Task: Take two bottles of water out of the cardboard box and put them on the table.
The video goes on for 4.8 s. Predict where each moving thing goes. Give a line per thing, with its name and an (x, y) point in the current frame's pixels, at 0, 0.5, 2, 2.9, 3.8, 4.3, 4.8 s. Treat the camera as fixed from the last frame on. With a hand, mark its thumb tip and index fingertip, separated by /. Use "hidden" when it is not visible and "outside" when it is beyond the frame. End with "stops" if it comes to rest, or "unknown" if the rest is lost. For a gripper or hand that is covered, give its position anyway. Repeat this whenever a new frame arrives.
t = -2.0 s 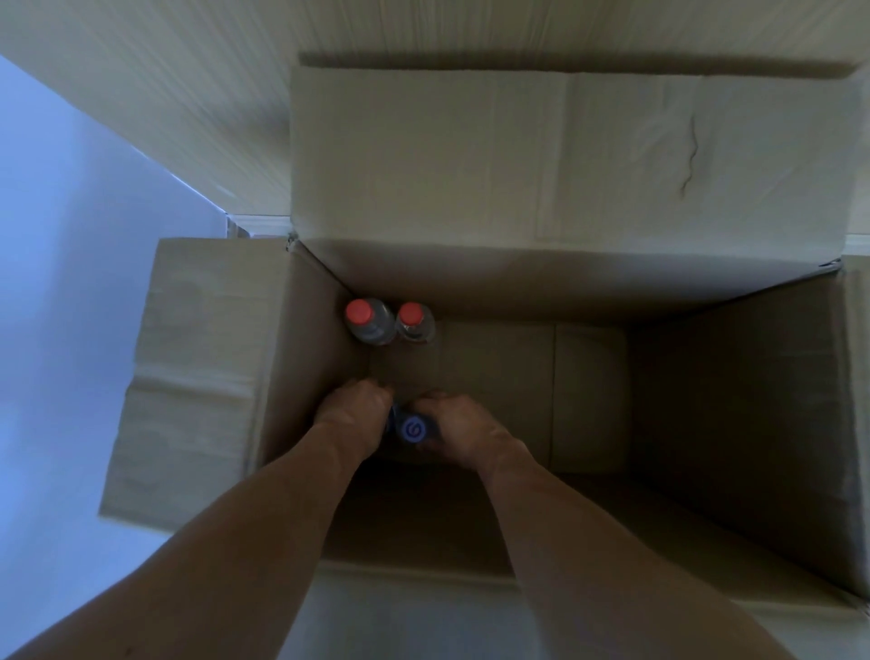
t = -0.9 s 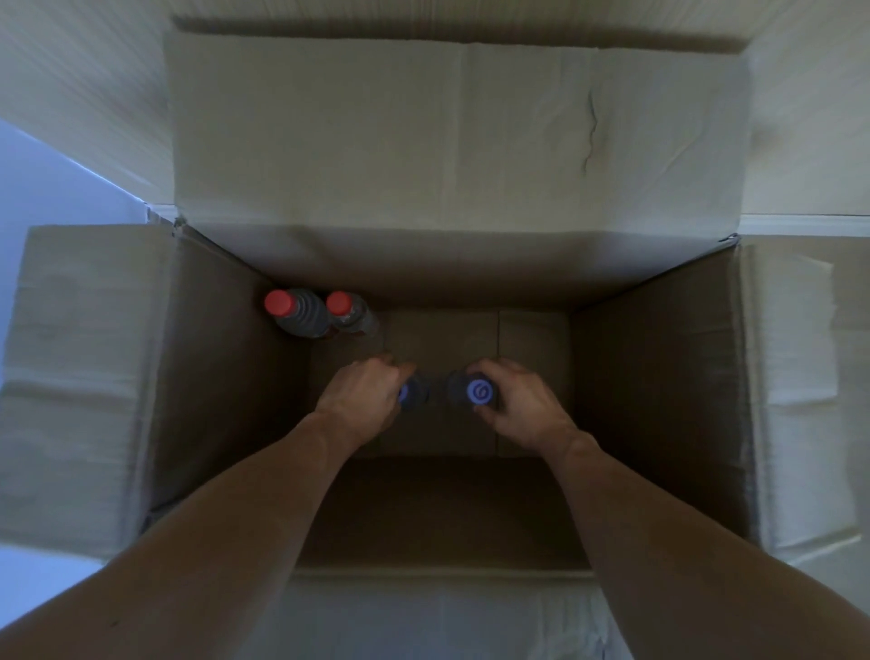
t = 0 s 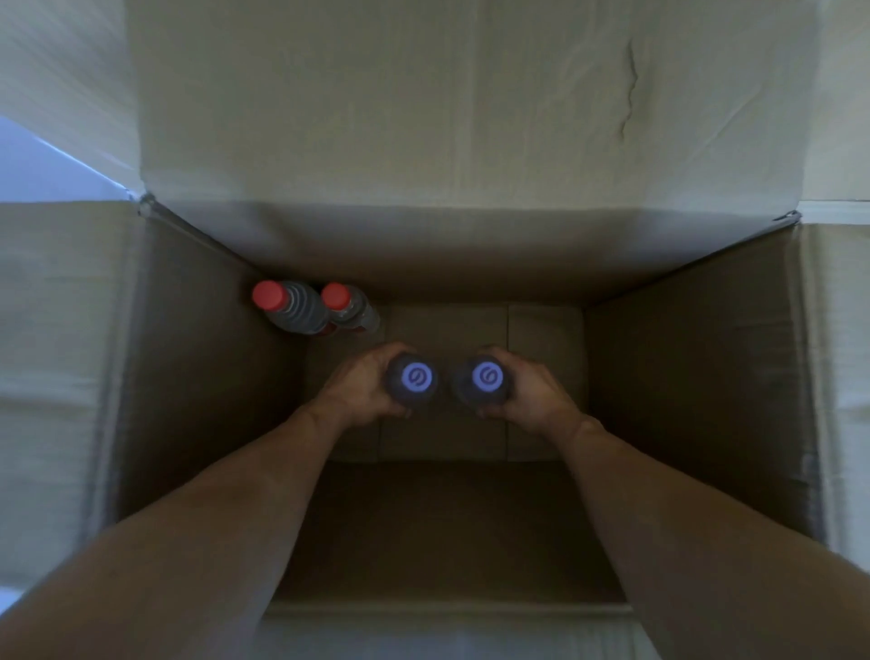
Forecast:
blue-capped Ganten water bottle: (412, 380) (390, 372) hidden hidden hidden hidden hidden
blue-capped Ganten water bottle: (483, 380) (538, 388) hidden hidden hidden hidden hidden
left hand: (407, 417)/(410, 353) (394, 408)/(426, 361) unknown
right hand: (480, 416)/(482, 352) (549, 419)/(529, 361) unknown

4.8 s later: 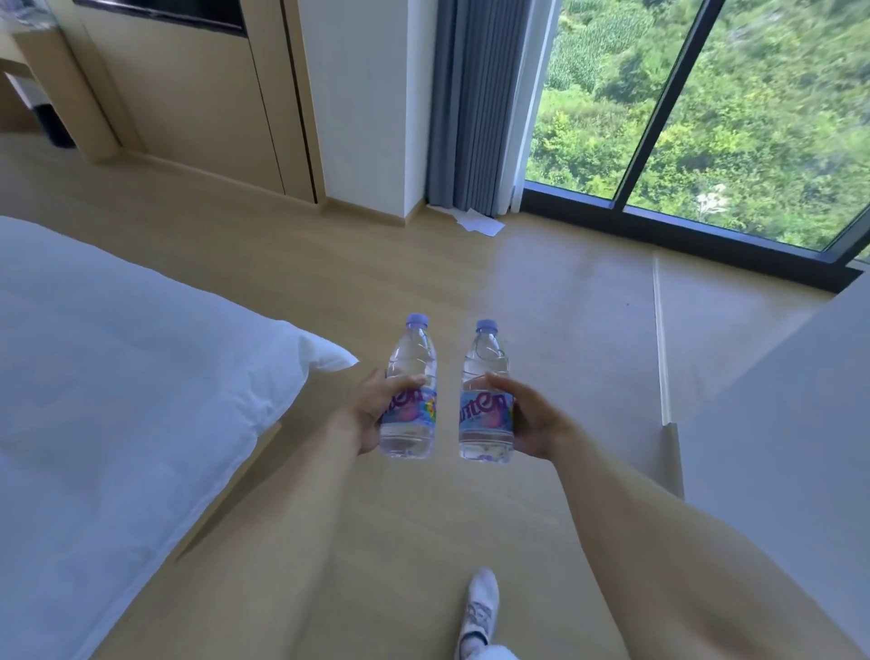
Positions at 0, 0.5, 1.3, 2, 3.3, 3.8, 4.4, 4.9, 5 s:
blue-capped Ganten water bottle: (409, 391) (431, 267) (358, 180) (314, 137) (164, 92) (109, 80) (55, 68) outside outside
blue-capped Ganten water bottle: (485, 395) (483, 273) (400, 183) (345, 131) (200, 82) (139, 76) (85, 64) (34, 48) (23, 44)
left hand: (433, 385)/(423, 374) (440, 258)/(442, 263) (363, 170)/(360, 176) (319, 125)/(313, 140) (166, 84)/(162, 94) (113, 73)/(107, 82) (57, 60)/(52, 69) (1, 49)/outside outside
right hand: (478, 384)/(467, 393) (475, 263)/(467, 274) (393, 173)/(390, 188) (341, 125)/(338, 135) (194, 77)/(193, 86) (134, 72)/(132, 78) (79, 58)/(79, 68) (26, 42)/(26, 53) (16, 41)/(15, 48)

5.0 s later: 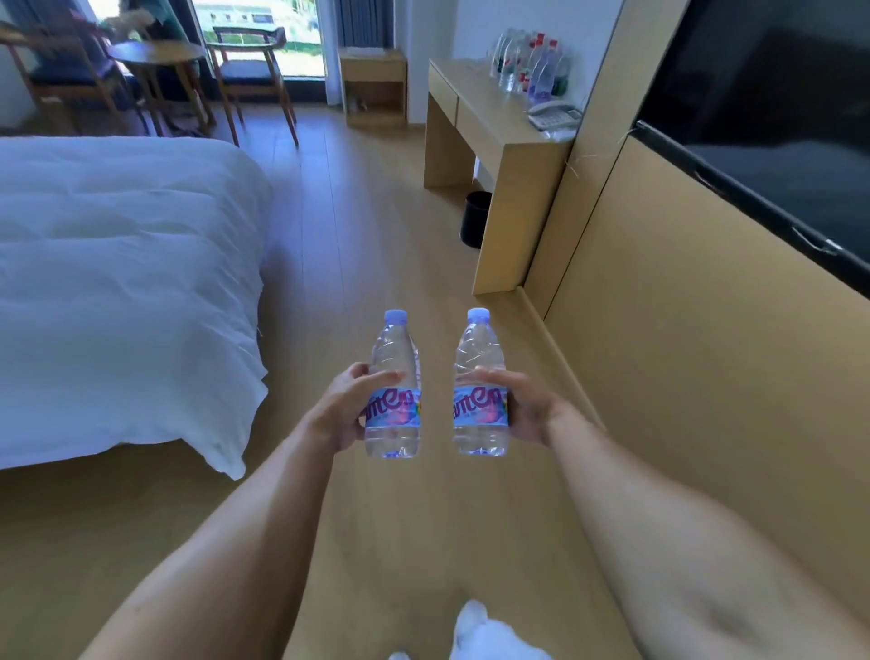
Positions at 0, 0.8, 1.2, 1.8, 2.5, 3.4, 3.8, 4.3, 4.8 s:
blue-capped Ganten water bottle: (393, 388) (373, 240) (377, 208) (376, 154) (397, 112) (429, 74) (457, 67) (490, 65) (506, 68)
blue-capped Ganten water bottle: (480, 386) (419, 238) (417, 204) (406, 150) (428, 112) (446, 77) (473, 69) (506, 71) (515, 74)
left hand: (406, 380)/(393, 376) (381, 223)/(372, 230) (384, 192)/(376, 198) (380, 139)/(376, 145) (402, 98)/(397, 104) (432, 63)/(432, 67) (458, 56)/(461, 65) (488, 61)/(495, 62) (498, 65)/(512, 65)
right hand: (471, 378)/(455, 382) (412, 229)/(404, 236) (410, 191)/(404, 206) (400, 138)/(399, 149) (424, 101)/(423, 112) (444, 68)/(445, 79) (471, 65)/(472, 70) (502, 68)/(510, 71) (507, 74)/(520, 75)

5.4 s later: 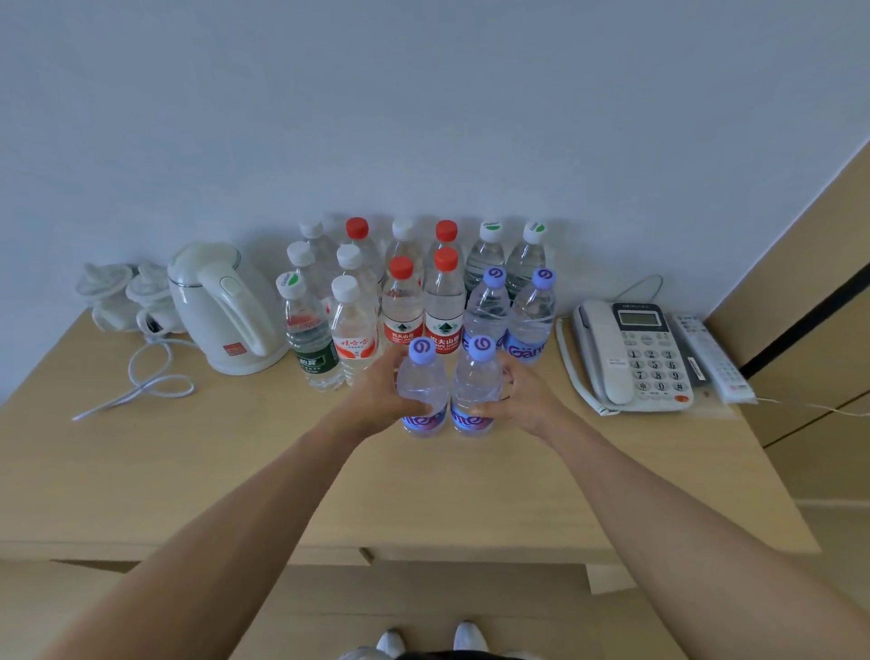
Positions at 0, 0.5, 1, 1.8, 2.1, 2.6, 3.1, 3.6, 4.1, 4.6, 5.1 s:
blue-capped Ganten water bottle: (423, 391) (407, 394) (392, 353) (382, 347) (372, 347) (376, 345) (374, 354) (374, 354) (374, 354) hidden hidden
blue-capped Ganten water bottle: (476, 389) (475, 389) (474, 387) (454, 357) (451, 350) (450, 350) (454, 348) (454, 348) (454, 348) (454, 348) hidden
left hand: (427, 412)/(421, 356) (427, 355)/(425, 324) (405, 315)/(399, 294) (402, 310)/(391, 281) (401, 313)/(392, 292) (411, 306)/(395, 289) (416, 229)/(405, 210) (500, 243)/(497, 218) (635, 324)/(635, 290) outside outside
right hand: (468, 411)/(476, 363) (466, 387)/(479, 349) (465, 378)/(475, 348) (451, 343)/(464, 322) (451, 333)/(459, 315) (448, 334)/(456, 309) (505, 294)/(494, 276) (559, 295)/(565, 274) (712, 386)/(729, 367) outside outside

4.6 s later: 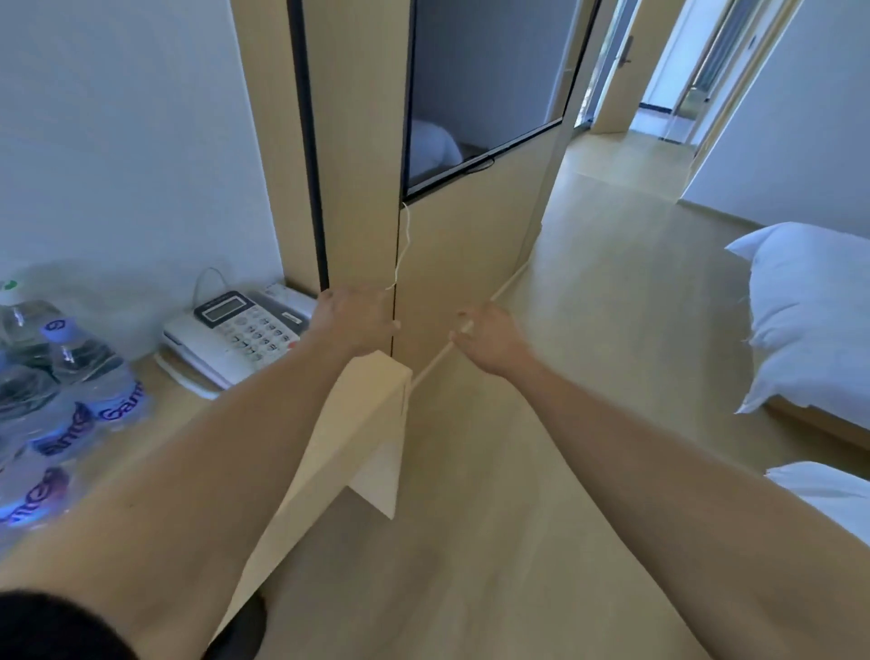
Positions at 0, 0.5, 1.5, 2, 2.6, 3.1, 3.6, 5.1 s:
left hand: (395, 318)/(382, 304) (614, 363)/(603, 332) (679, 273)/(677, 262) (684, 238)/(684, 233) (702, 207)/(699, 204) (696, 186)/(694, 185) (695, 181)/(693, 180) (725, 137)/(727, 133)
right hand: (450, 331)/(459, 311) (667, 395)/(673, 377) (726, 296)/(735, 286) (734, 264)/(735, 252) (740, 232)/(741, 226) (726, 202)/(732, 200) (722, 194)/(726, 192) (737, 143)/(745, 139)

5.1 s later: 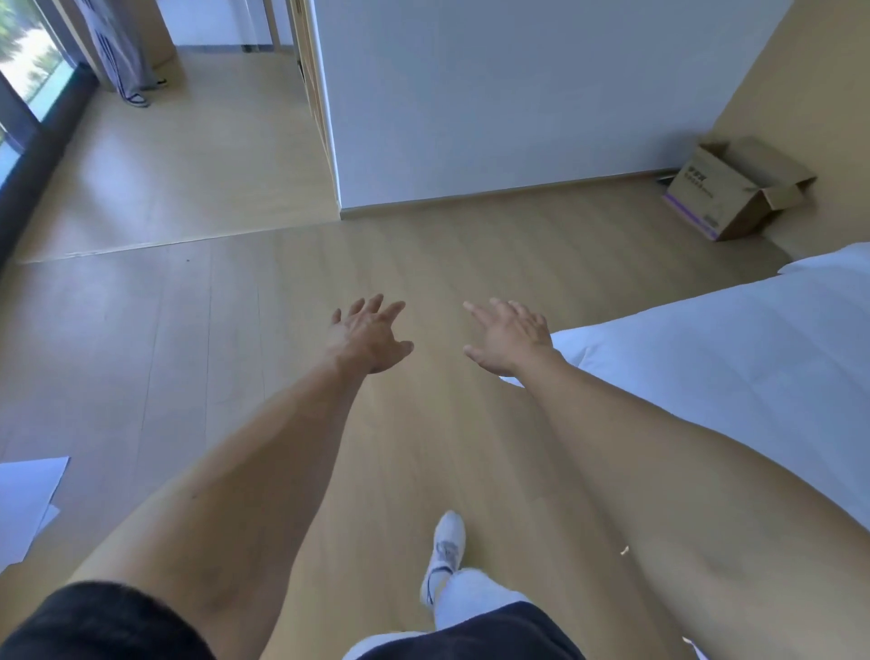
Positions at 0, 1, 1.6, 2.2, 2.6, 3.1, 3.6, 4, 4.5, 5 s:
left hand: (412, 340)/(400, 297) (445, 154)/(447, 134) (486, 114)/(495, 102) (561, 96)/(571, 87) (612, 90)/(623, 83) (649, 73)/(660, 71) (685, 74)/(699, 72) (725, 69)/(733, 70) (753, 73)/(762, 73) (756, 81)/(762, 81)
right hand: (465, 345)/(470, 301) (479, 167)/(488, 147) (509, 126)/(524, 118) (577, 108)/(593, 103) (623, 101)/(639, 97) (660, 81)/(676, 78) (693, 79)/(707, 77) (730, 76)/(742, 77) (760, 80)/(771, 81) (775, 85)/(784, 88)

